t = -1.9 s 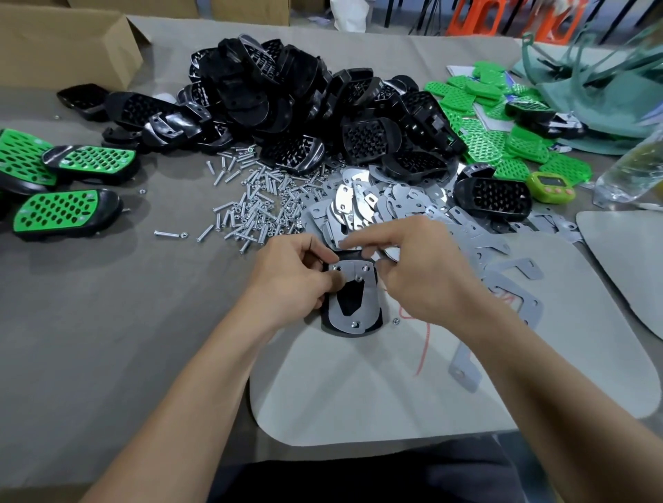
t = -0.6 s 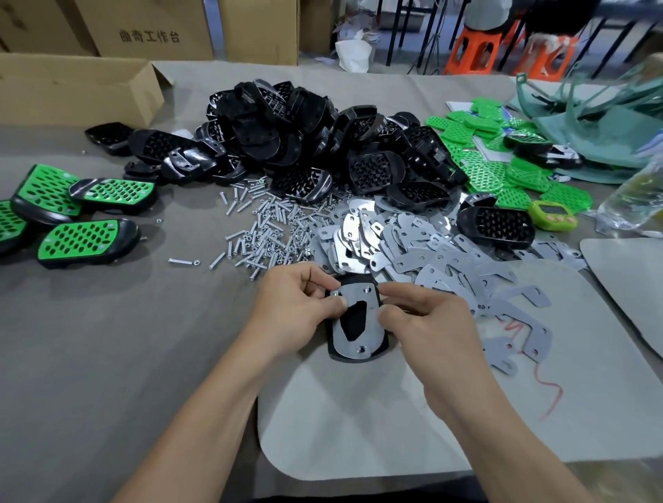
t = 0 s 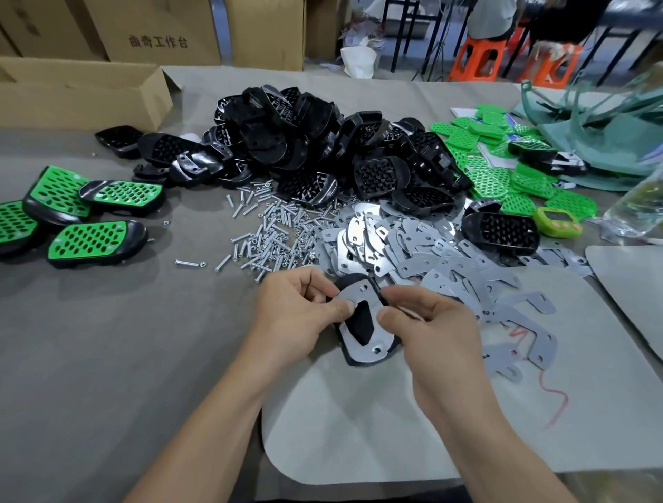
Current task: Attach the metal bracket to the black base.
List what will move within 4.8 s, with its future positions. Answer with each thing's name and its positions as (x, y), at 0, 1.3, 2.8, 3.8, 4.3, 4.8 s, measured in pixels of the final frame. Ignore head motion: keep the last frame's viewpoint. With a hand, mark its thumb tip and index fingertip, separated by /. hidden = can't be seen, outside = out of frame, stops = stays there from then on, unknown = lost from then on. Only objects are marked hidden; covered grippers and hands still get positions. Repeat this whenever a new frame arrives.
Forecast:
left hand: (352, 305)/(333, 302) (358, 301)/(347, 285) stops
right hand: (377, 314)/(379, 292) (298, 211)/(296, 204) (406, 315)/(412, 321) (380, 290)/(376, 289) (385, 294)/(394, 301) (387, 287)/(390, 295)

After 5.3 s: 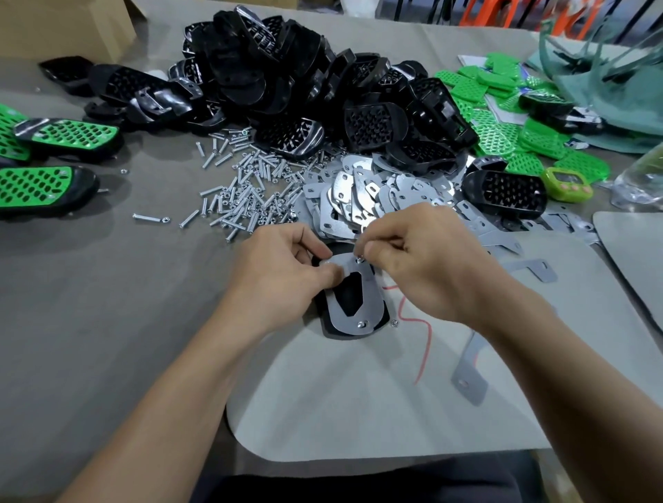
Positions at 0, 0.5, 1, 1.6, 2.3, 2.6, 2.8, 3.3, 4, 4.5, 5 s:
left hand: (344, 269)/(333, 248) (345, 268)/(328, 257) (344, 267)/(331, 251) (344, 267)/(332, 248) (334, 269)/(326, 260) (329, 272)/(322, 265) (345, 264)/(332, 249) (347, 264)/(331, 250) (349, 264)/(330, 251) (345, 264)/(327, 254) (350, 262)/(331, 249)
right hand: (372, 239)/(375, 259) (380, 244)/(377, 263) (377, 247)/(368, 264) (381, 252)/(366, 257) (360, 254)/(355, 257) (355, 248)/(352, 260) (364, 250)/(361, 262) (368, 249)/(368, 259) (371, 254)/(364, 259) (371, 251)/(371, 261) (380, 261)/(365, 259)

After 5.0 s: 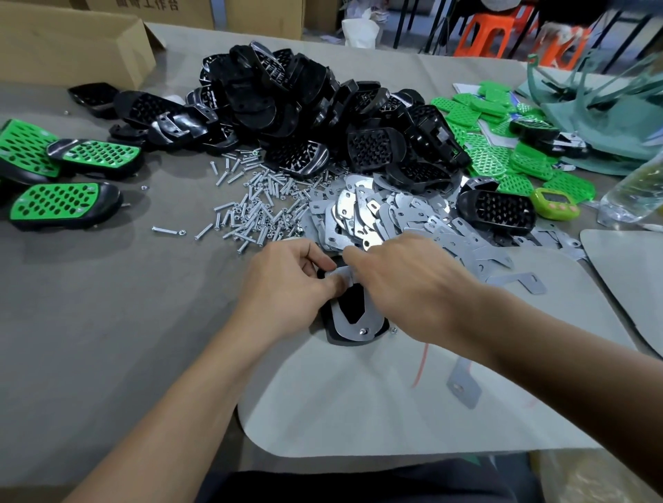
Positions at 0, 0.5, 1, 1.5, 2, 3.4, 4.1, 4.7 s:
left hand: (353, 273)/(335, 261) (351, 274)/(329, 273) (351, 276)/(337, 264) (341, 281)/(331, 274) (342, 279)/(326, 276) (343, 282)/(331, 277) (349, 279)/(325, 252) (331, 300)/(339, 275)
right hand: (380, 272)/(366, 270) (386, 279)/(371, 275) (386, 281)/(377, 276) (314, 202)/(321, 214) (280, 193)/(281, 185) (406, 304)/(407, 313) (339, 270)/(333, 275) (340, 270)/(332, 274)

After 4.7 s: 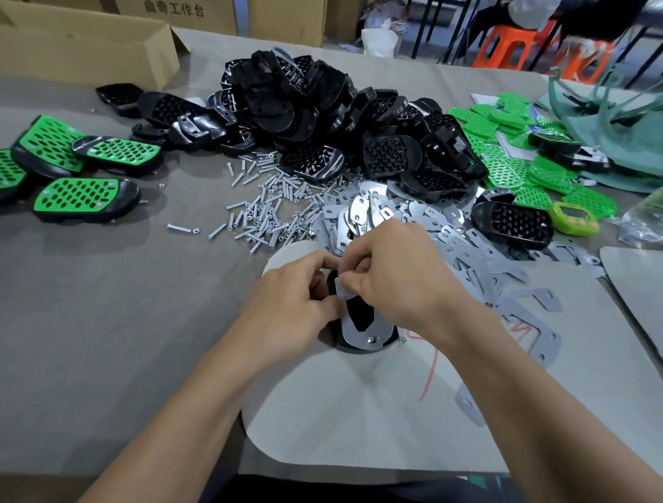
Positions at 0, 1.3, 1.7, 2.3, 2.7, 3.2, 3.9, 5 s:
black base with metal bracket: (362, 311) (362, 310) (362, 310) (362, 308) (361, 309) (361, 317) (354, 326) (366, 325)
left hand: (340, 305)/(350, 280) (346, 305)/(350, 276) (346, 305)/(349, 276) (345, 305)/(347, 278) (346, 306)/(348, 278) (353, 310)/(354, 280) (326, 296)/(350, 281) (345, 309)/(347, 285)
right hand: (351, 276)/(343, 279) (379, 286)/(349, 288) (376, 292)/(340, 278) (370, 304)/(359, 308) (368, 299)/(343, 288) (358, 285)/(350, 283) (333, 297)/(337, 302) (352, 272)/(355, 280)

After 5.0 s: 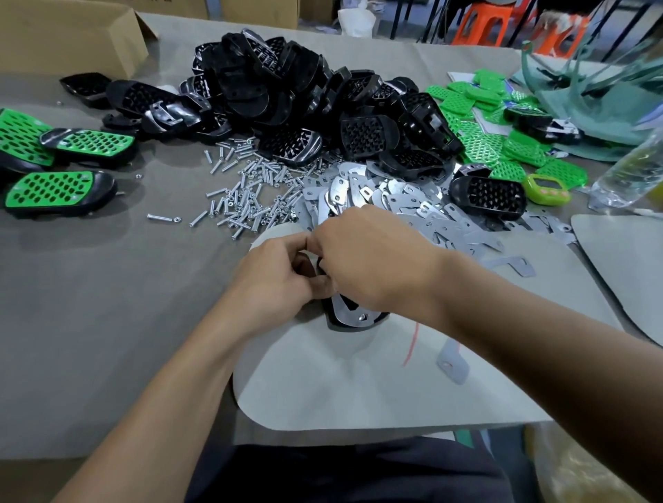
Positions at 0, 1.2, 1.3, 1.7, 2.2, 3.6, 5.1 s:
left hand: (329, 286)/(330, 263) (332, 286)/(328, 250) (331, 287)/(325, 250) (336, 282)/(326, 249) (333, 291)/(326, 248) (331, 287)/(327, 251) (342, 292)/(330, 252)
right hand: (334, 250)/(336, 256) (340, 268)/(327, 258) (338, 265)/(339, 261) (336, 252)/(336, 256) (336, 260)/(330, 257) (325, 249)/(328, 246) (328, 252)/(334, 248)

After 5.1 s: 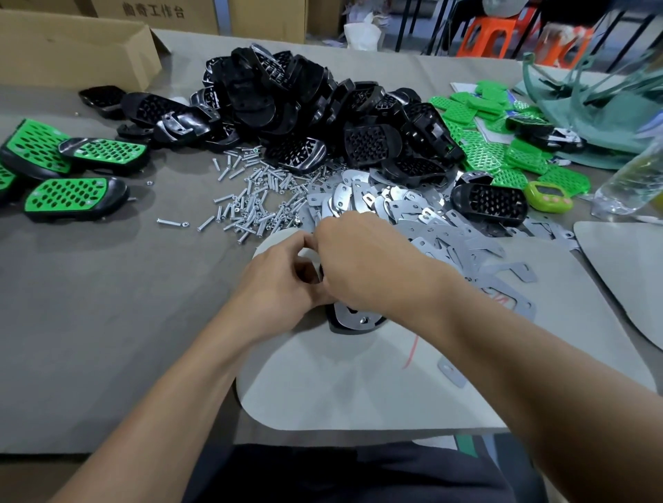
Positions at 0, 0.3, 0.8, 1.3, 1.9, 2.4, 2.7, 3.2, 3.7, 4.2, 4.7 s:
black base with metal bracket: (352, 306) (345, 309) (346, 283) (323, 284) (313, 268) stops
small silver nut: hidden hidden hidden (304, 324) (304, 324) (346, 292) (351, 248) (346, 253) (342, 259) (341, 259) hidden
left hand: (344, 294)/(332, 256) (334, 292)/(334, 254) (340, 287)/(318, 265) (337, 298)/(335, 248) (331, 277)/(325, 238) (330, 275)/(327, 240) (329, 276)/(327, 240) (328, 275)/(327, 239) (330, 277)/(328, 241) stops
right hand: (330, 256)/(336, 252) (329, 259)/(336, 260) (331, 313)/(366, 228) (347, 315)/(343, 251) (331, 316)/(319, 294) (347, 297)/(342, 287) (352, 251)/(349, 250) (335, 247)/(352, 268) (357, 258)/(352, 272) (352, 255)/(355, 268) (355, 270)/(351, 276)

